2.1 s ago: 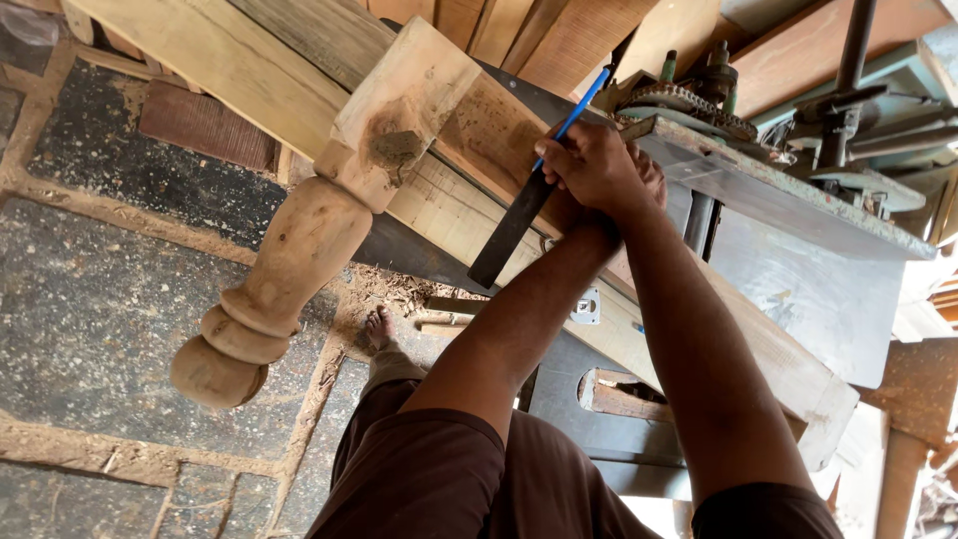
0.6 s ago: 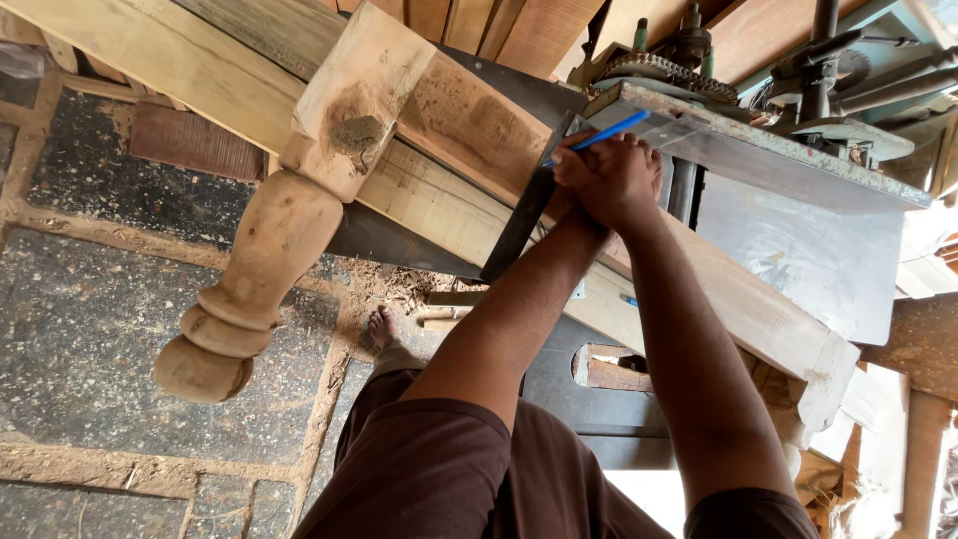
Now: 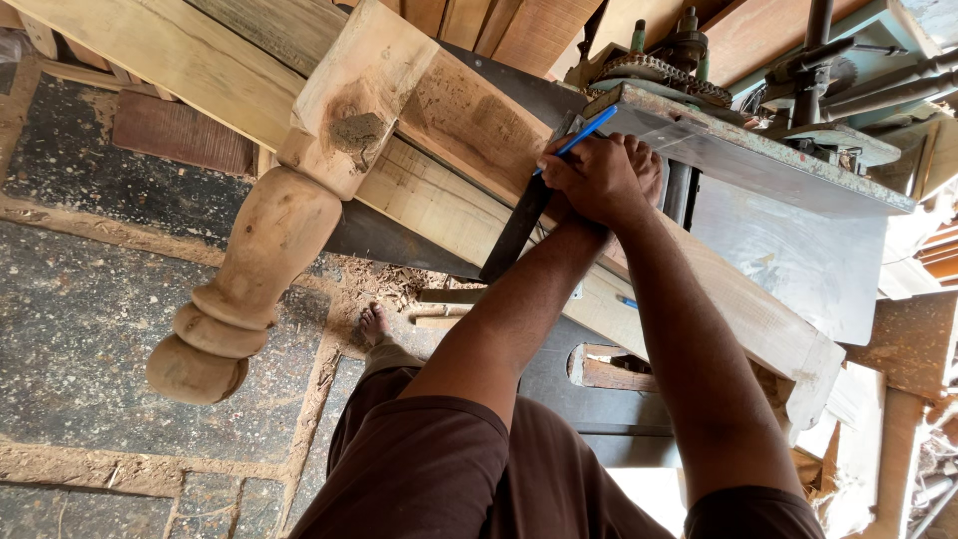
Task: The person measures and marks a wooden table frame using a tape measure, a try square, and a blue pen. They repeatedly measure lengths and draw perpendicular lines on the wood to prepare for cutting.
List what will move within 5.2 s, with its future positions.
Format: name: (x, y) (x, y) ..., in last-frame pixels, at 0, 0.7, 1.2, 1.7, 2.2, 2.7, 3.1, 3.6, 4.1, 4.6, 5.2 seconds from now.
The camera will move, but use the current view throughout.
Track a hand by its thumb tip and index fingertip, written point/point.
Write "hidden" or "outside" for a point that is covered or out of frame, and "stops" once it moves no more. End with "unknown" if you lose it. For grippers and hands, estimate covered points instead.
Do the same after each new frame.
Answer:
blue pen: (579, 136) (577, 150) (673, 365) (590, 521) (596, 468) (608, 440) (713, 498) (714, 471) (711, 499) (766, 412) (604, 345)
dark metal try square: (525, 211) (526, 212) (534, 185) (736, 464) (590, 397) (590, 381) stops
white and blue tape measure: (567, 287) (567, 287) (567, 287) (567, 287) (567, 287) (567, 287) (567, 287) (567, 287) (567, 287) (546, 254) (604, 388)
wooden table frame with two turned legs: (554, 183) (554, 183) (554, 183) (554, 183) (554, 183) (554, 183) (554, 183) (628, 232) (645, 274) (653, 270) (653, 270)
left hand: (631, 180)/(631, 155) (625, 185)/(633, 155) (690, 197)/(661, 182) outside/(700, 514) outside outside (274, 377)/(236, 364) (210, 280)/(132, 228) (250, 283)/(162, 245) (524, 272)/(550, 250) (579, 384)/(569, 335)
right hand: (544, 163)/(547, 160) (540, 176)/(543, 169) (656, 324)/(647, 316) (592, 482)/(599, 484) (580, 457)/(601, 443) (587, 429)/(613, 409) (731, 480)/(716, 464) (692, 459)/(711, 448) (687, 483)/(715, 473) (736, 398)/(769, 373) (592, 359)/(593, 355)

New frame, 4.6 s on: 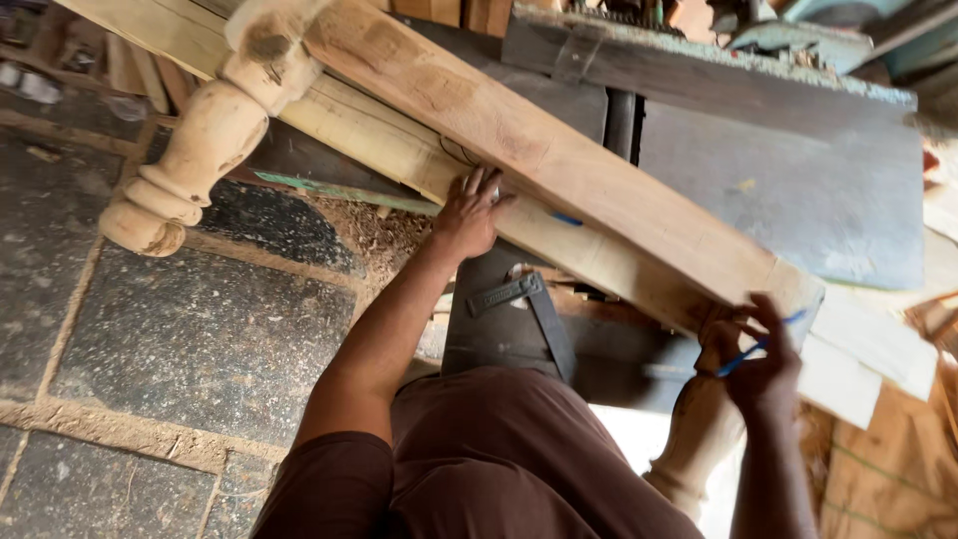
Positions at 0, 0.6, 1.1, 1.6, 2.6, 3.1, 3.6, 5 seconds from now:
blue pen: (756, 346) (547, 265) (559, 121) (565, 120) (569, 119) (587, 106) (591, 104) (578, 121)
white and blue tape measure: (493, 189) (514, 280) (483, 261) (501, 234) stops
left hand: (488, 220)/(511, 197) (519, 303)/(504, 252) (489, 237)/(489, 235) (501, 197)/(498, 197) stops
right hand: (719, 333)/(754, 300) (536, 282)/(533, 274) (548, 128)/(542, 123) (544, 132)/(547, 124) (541, 128)/(547, 125) (575, 79)/(553, 95) (560, 121)/(556, 117) (550, 148)/(545, 138)

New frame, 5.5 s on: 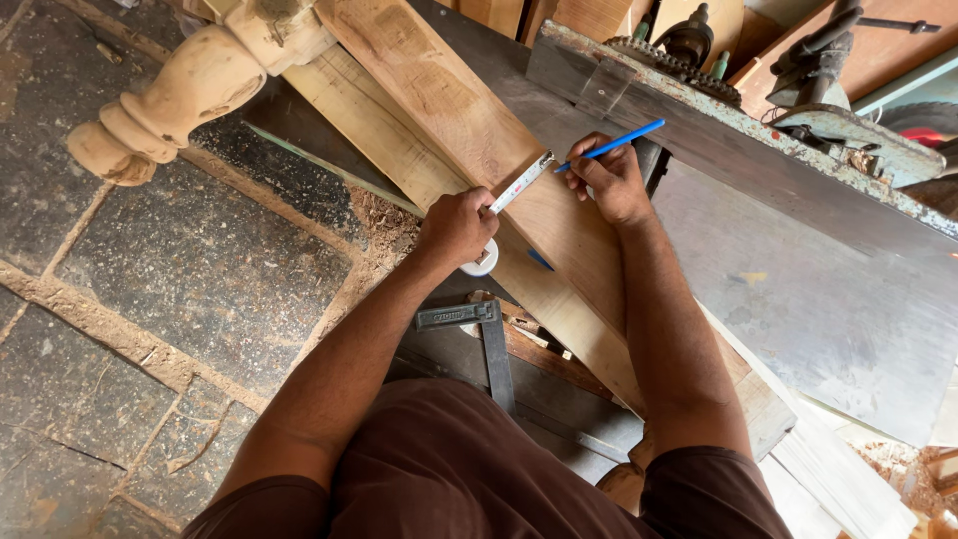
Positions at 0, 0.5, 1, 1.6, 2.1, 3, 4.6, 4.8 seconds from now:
blue pen: (611, 145) (585, 171) (570, 182) (569, 178) (566, 175) (607, 150) hidden outside
white and blue tape measure: (479, 258) (479, 258) (479, 258) (477, 259) (477, 258) (386, 315) (449, 377) (434, 374)
left hand: (494, 216)/(489, 209) (494, 216)/(490, 208) (493, 218)/(487, 211) (491, 215)/(487, 208) (492, 217)/(486, 209) (397, 263)/(408, 284) (461, 376)/(465, 360) (449, 379)/(451, 352)
right hand: (574, 159)/(571, 159) (550, 192)/(551, 180) (536, 207)/(532, 193) (533, 200)/(530, 186) (531, 198)/(527, 184) (572, 145)/(565, 140) unknown

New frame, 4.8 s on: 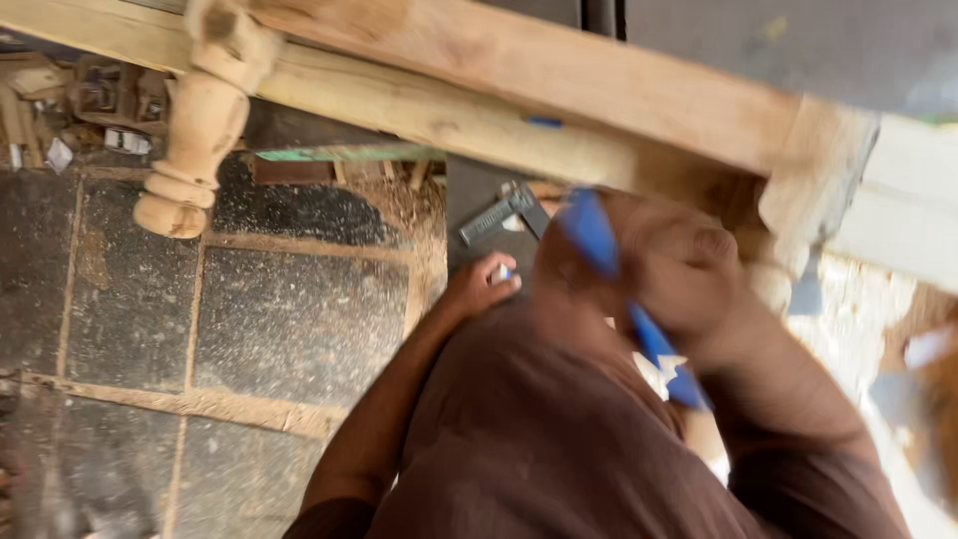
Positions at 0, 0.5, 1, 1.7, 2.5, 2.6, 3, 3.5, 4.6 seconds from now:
blue pen: (636, 307) (785, 328) (775, 359) (771, 331) (862, 84) (818, 68) (768, 84) (753, 111) (750, 87)
white and blue tape measure: (501, 274) (495, 260) (487, 244) stops
wooden table frame with two turned legs: (539, 67) (539, 67) (539, 67) (569, 63) (537, 59) (513, 59) (498, 52) (488, 72) (485, 62)
left hand: (522, 284)/(515, 265) (538, 276)/(534, 246) (565, 325)/(563, 295) (664, 384)/(649, 348) (607, 373)/(611, 354) (602, 378)/(603, 359) (580, 395)/(582, 377) (573, 410)/(576, 395) (572, 402)/(568, 385)
right hand: (577, 262)/(584, 267) (753, 303)/(761, 304) (741, 339)/(775, 326) (736, 331)/(751, 310) (827, 85)/(821, 68) (790, 71)/(781, 58) (741, 90)/(730, 75) (733, 110)/(719, 99) (727, 85)/(713, 81)

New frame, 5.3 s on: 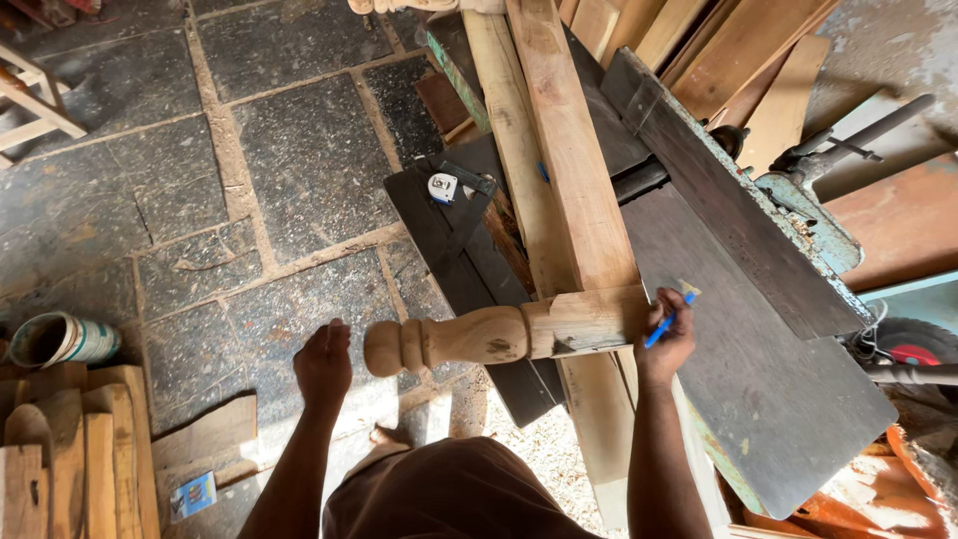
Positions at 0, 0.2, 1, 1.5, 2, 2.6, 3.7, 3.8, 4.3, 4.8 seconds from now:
blue pen: (668, 320) (655, 358) (328, 368) (318, 297) (309, 222) (396, 211) (512, 474) (523, 479) (511, 463) (505, 378)
wooden table frame with two turned legs: (570, 142) (572, 139) (575, 148) (575, 148) (575, 148) (575, 148) (575, 148) (575, 148) (560, 169) (540, 127)
left hand: (337, 323)/(346, 332) (310, 353)/(320, 359) (229, 429)/(238, 445) (223, 442)/(223, 456) (224, 257)/(231, 262) (288, 151)/(279, 161) (425, 20)/(432, 19) (456, 48)/(463, 48) (593, 144)/(579, 142) (568, 106)/(542, 104)
right hand: (672, 304)/(665, 293) (646, 339)/(646, 325) (316, 356)/(297, 338) (297, 293)/(292, 284) (298, 222)/(287, 203) (400, 198)/(405, 188) (519, 438)/(543, 464) (525, 438)/(554, 473) (520, 425)/(550, 474) (517, 348)/(543, 394)

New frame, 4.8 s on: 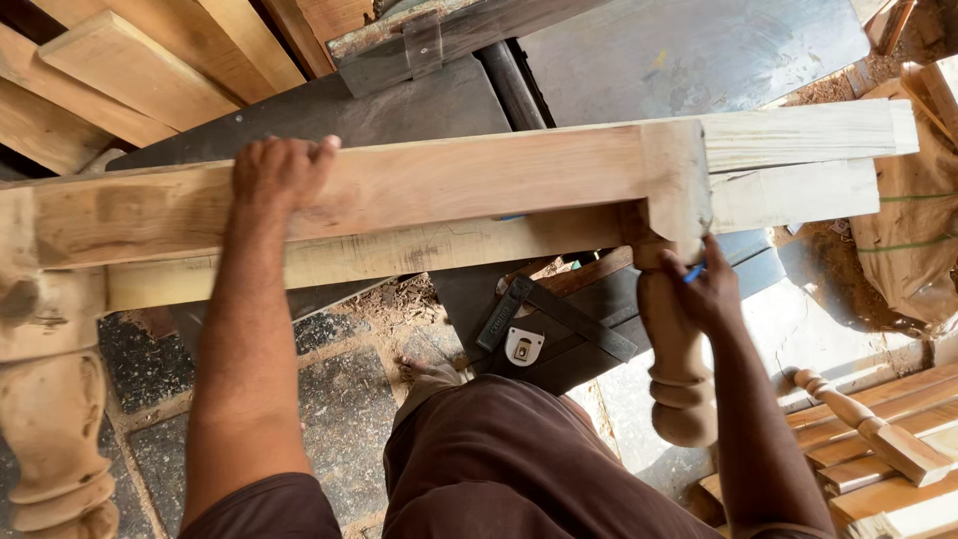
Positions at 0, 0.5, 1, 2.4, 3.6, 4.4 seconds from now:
blue pen: (695, 273) (642, 273) (656, 255) (581, 321) (564, 246) (495, 298)
dark metal try square: (548, 304) (548, 304) (548, 304) (548, 304) (531, 268) (467, 309)
wooden table frame with two turned legs: (367, 187) (302, 194) (316, 186) (328, 160) stops
left hand: (333, 140)/(309, 175) (264, 143)/(249, 159) (240, 120)/(214, 121) (301, 424)/(303, 421) (417, 352)/(418, 344) (426, 354)/(432, 328)
right hand: (666, 257)/(706, 234) (606, 263)/(658, 236) (614, 243)/(674, 208) (559, 295)/(554, 289) (546, 273)/(545, 253) (487, 294)/(487, 280)

